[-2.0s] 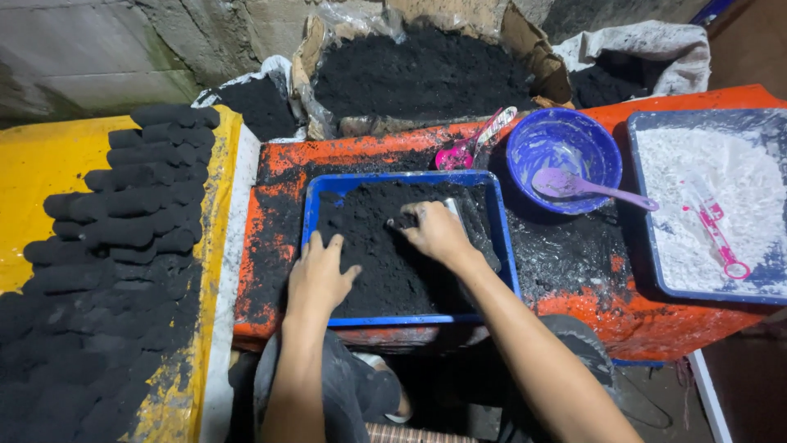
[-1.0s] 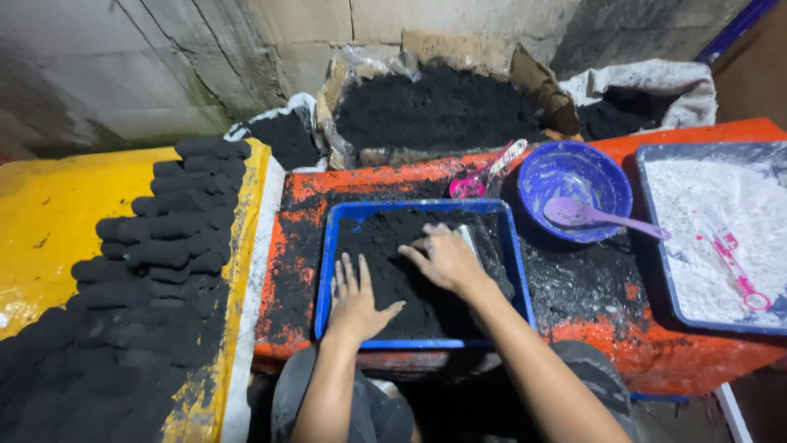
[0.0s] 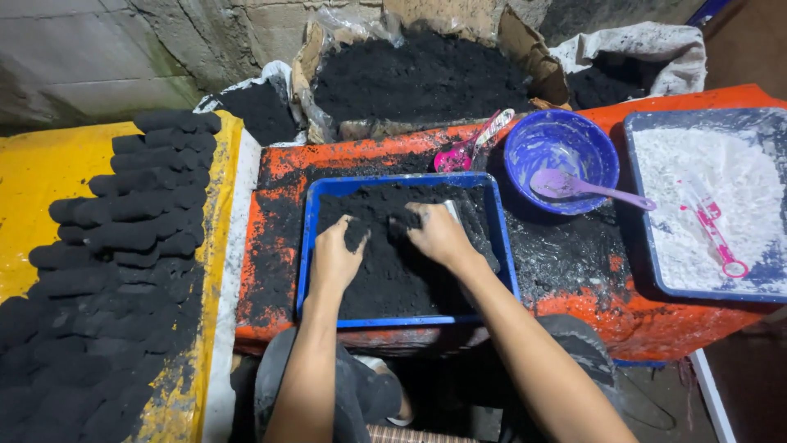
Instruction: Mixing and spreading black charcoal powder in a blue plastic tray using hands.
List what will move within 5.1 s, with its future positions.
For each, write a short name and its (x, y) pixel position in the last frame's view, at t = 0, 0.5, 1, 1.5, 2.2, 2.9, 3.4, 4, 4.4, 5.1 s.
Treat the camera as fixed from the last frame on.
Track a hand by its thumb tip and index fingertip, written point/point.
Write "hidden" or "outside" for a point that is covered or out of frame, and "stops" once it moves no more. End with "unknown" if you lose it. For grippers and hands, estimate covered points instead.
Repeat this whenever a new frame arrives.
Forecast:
left hand: (363, 235)/(357, 223) (434, 289)/(395, 228) (367, 249)/(379, 220) (360, 231)/(358, 230) (375, 231)/(358, 212) (377, 216)/(371, 211) (357, 226)/(347, 217) (363, 226)/(354, 217) (365, 226)/(357, 216) (368, 226)/(362, 214)
right hand: (405, 230)/(401, 216) (401, 231)/(398, 205) (435, 296)/(430, 239) (406, 247)/(404, 234) (417, 224)/(415, 206) (401, 236)/(391, 207) (423, 212)/(423, 188) (419, 222)/(410, 206) (420, 222)/(411, 208) (388, 221)/(391, 208)

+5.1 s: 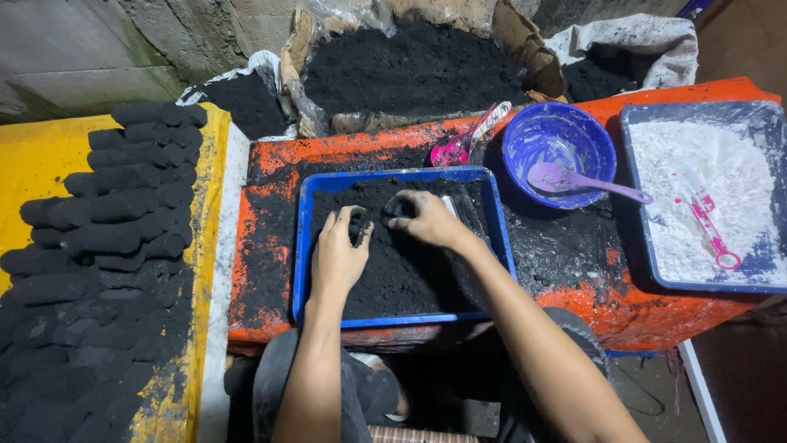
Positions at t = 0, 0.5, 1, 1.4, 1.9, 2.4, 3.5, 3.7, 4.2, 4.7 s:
left hand: (368, 226)/(360, 214) (381, 227)/(374, 208) (388, 238)/(390, 220) (391, 244)/(391, 224) (370, 227)/(348, 203) (363, 229)/(357, 220) (367, 217)/(358, 252) (355, 210)/(346, 217) (357, 222)/(366, 234) (402, 253)/(375, 204)
right hand: (388, 221)/(390, 206) (393, 218)/(394, 210) (412, 214)/(409, 200) (397, 239)/(393, 218) (383, 239)/(381, 203) (399, 227)/(400, 216) (404, 227)/(411, 211) (391, 291)/(384, 219) (391, 262)/(375, 223) (403, 238)/(397, 223)

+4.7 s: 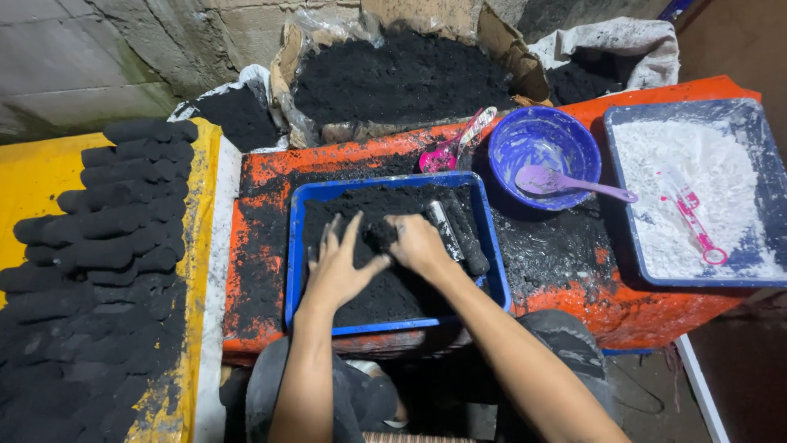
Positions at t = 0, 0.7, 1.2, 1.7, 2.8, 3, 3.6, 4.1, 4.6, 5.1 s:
left hand: (388, 260)/(361, 213) (363, 232)/(355, 234) (362, 231)/(361, 235) (360, 241)/(360, 228) (364, 226)/(359, 214) (361, 226)/(356, 215) (354, 228)/(352, 228) (400, 265)/(378, 215) (347, 234)/(348, 237) (374, 235)/(352, 208)
right hand: (391, 245)/(385, 231) (390, 239)/(382, 211) (405, 244)/(397, 214) (410, 234)/(403, 211) (388, 265)/(377, 214) (387, 268)/(377, 212) (393, 246)/(389, 214) (400, 231)/(392, 206) (420, 227)/(412, 207) (381, 267)/(377, 221)

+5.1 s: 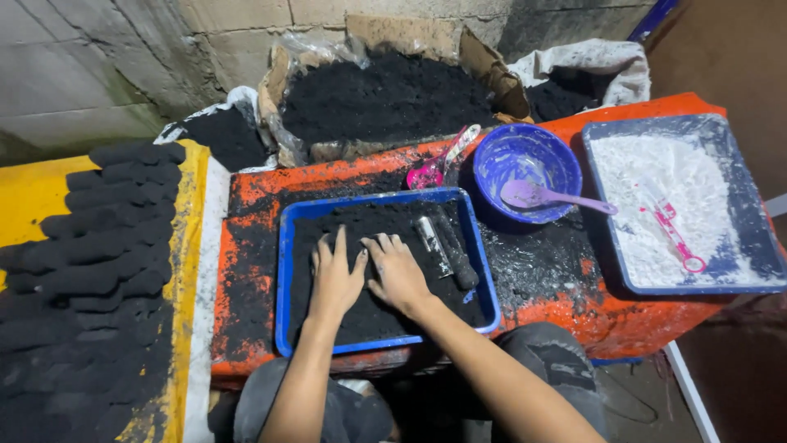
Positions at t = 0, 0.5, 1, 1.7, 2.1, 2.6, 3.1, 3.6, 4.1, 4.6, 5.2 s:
left hand: (363, 252)/(341, 226) (344, 232)/(340, 244) (342, 246)/(342, 251) (335, 242)/(337, 253) (338, 260)/(339, 236) (361, 259)/(351, 232) (346, 246)/(341, 250) (353, 279)/(356, 258) (382, 278)/(376, 260) (340, 255)/(329, 261) (327, 259)/(330, 232)
right hand: (371, 284)/(366, 238) (380, 257)/(381, 254) (388, 248)/(383, 226) (394, 245)/(391, 237) (385, 249)/(384, 226) (388, 245)/(382, 229) (396, 287)/(387, 266) (391, 268)/(389, 250) (396, 256)/(393, 230) (377, 298)/(374, 254) (376, 261)/(373, 230)

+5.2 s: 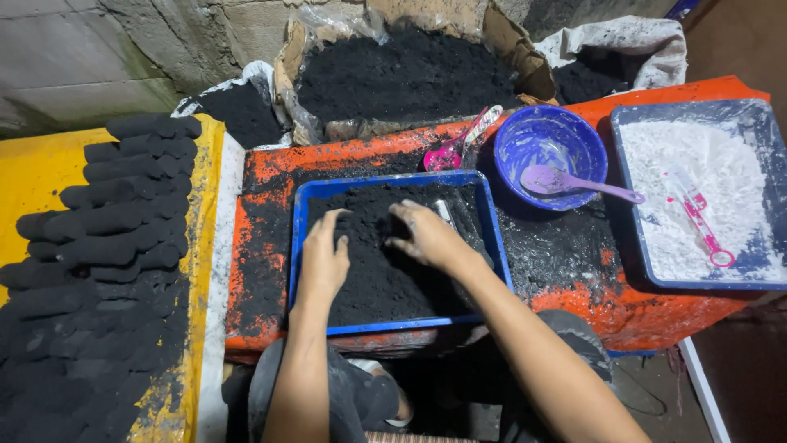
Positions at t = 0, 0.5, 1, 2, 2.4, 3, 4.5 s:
left hand: (343, 238)/(346, 211) (357, 248)/(354, 234) (355, 244)/(356, 235) (351, 265)/(352, 229) (347, 250)/(354, 259) (345, 230)/(344, 243) (362, 238)/(347, 209)
right hand: (392, 242)/(389, 210) (376, 269)/(373, 259) (377, 228)/(382, 213) (392, 268)/(375, 225) (396, 243)/(397, 233) (395, 225)/(401, 225) (408, 289)/(400, 289)

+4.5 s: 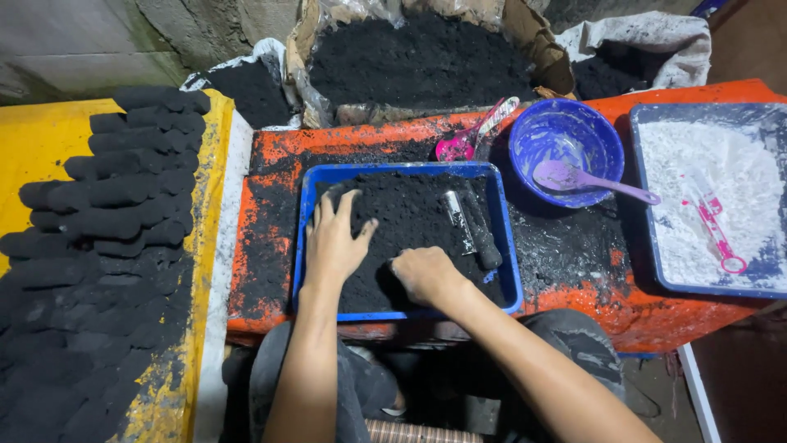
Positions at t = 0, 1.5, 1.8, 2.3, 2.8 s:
left hand: (372, 224)/(358, 194) (387, 239)/(365, 194) (379, 254)/(370, 203) (362, 219)/(356, 218) (357, 212)/(354, 212)
right hand: (415, 279)/(406, 279) (389, 209)/(391, 192) (406, 212)/(408, 212) (407, 211)/(409, 206) (417, 216)/(413, 201)

